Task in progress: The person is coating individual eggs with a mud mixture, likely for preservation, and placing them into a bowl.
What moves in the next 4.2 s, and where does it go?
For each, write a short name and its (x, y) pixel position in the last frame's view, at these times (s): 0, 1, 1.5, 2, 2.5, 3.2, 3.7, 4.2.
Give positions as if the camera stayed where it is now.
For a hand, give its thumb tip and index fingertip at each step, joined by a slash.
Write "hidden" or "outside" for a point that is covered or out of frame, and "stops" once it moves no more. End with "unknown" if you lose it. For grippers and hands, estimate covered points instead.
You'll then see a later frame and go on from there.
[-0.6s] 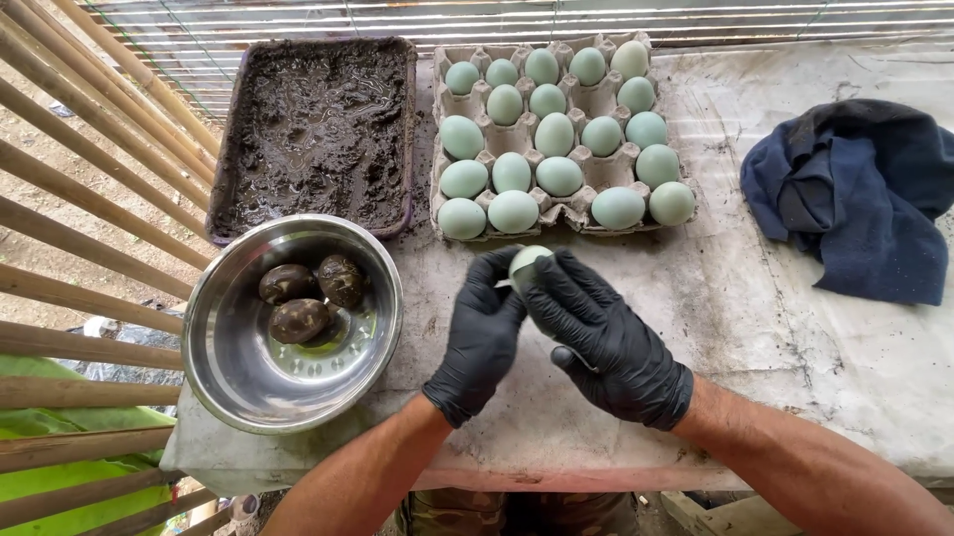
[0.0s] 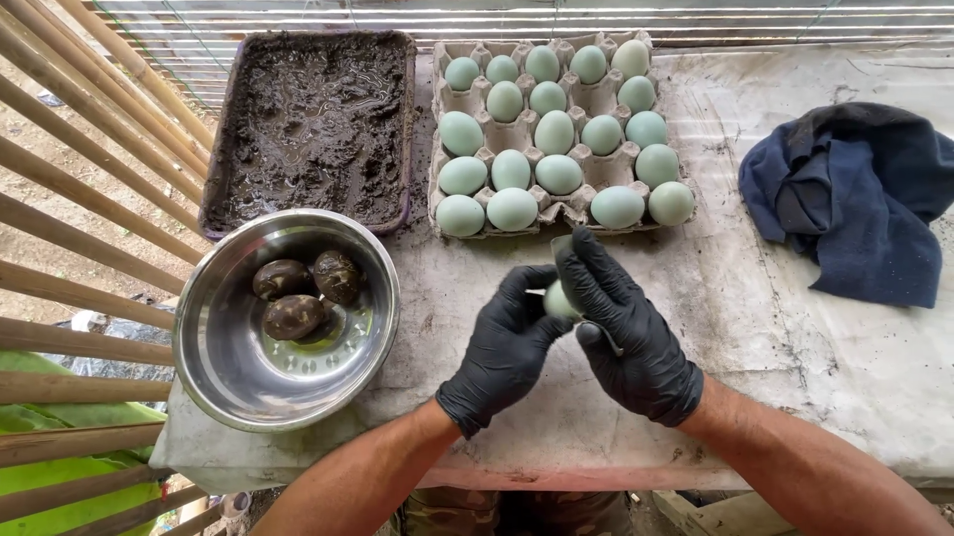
pale green egg: (563, 301) (538, 271) (528, 257) (537, 262) (542, 274) (545, 271) (537, 269) hidden
dark scouring pad: (580, 286) (546, 289) (552, 289) (553, 286) (559, 293) (561, 295) (550, 299) (559, 290)
left hand: (568, 312)/(555, 270) (545, 288)/(540, 250) (542, 282)/(537, 245) (539, 274)/(541, 249) (544, 285)/(540, 257) (562, 305)/(553, 265) (557, 297)/(538, 250) (557, 302)/(549, 261)
right hand: (568, 326)/(548, 258) (542, 352)/(519, 286) (548, 343)/(529, 278) (547, 344)/(527, 280) (550, 341)/(532, 276) (560, 347)/(544, 273) (550, 356)/(527, 287) (554, 350)/(532, 284)

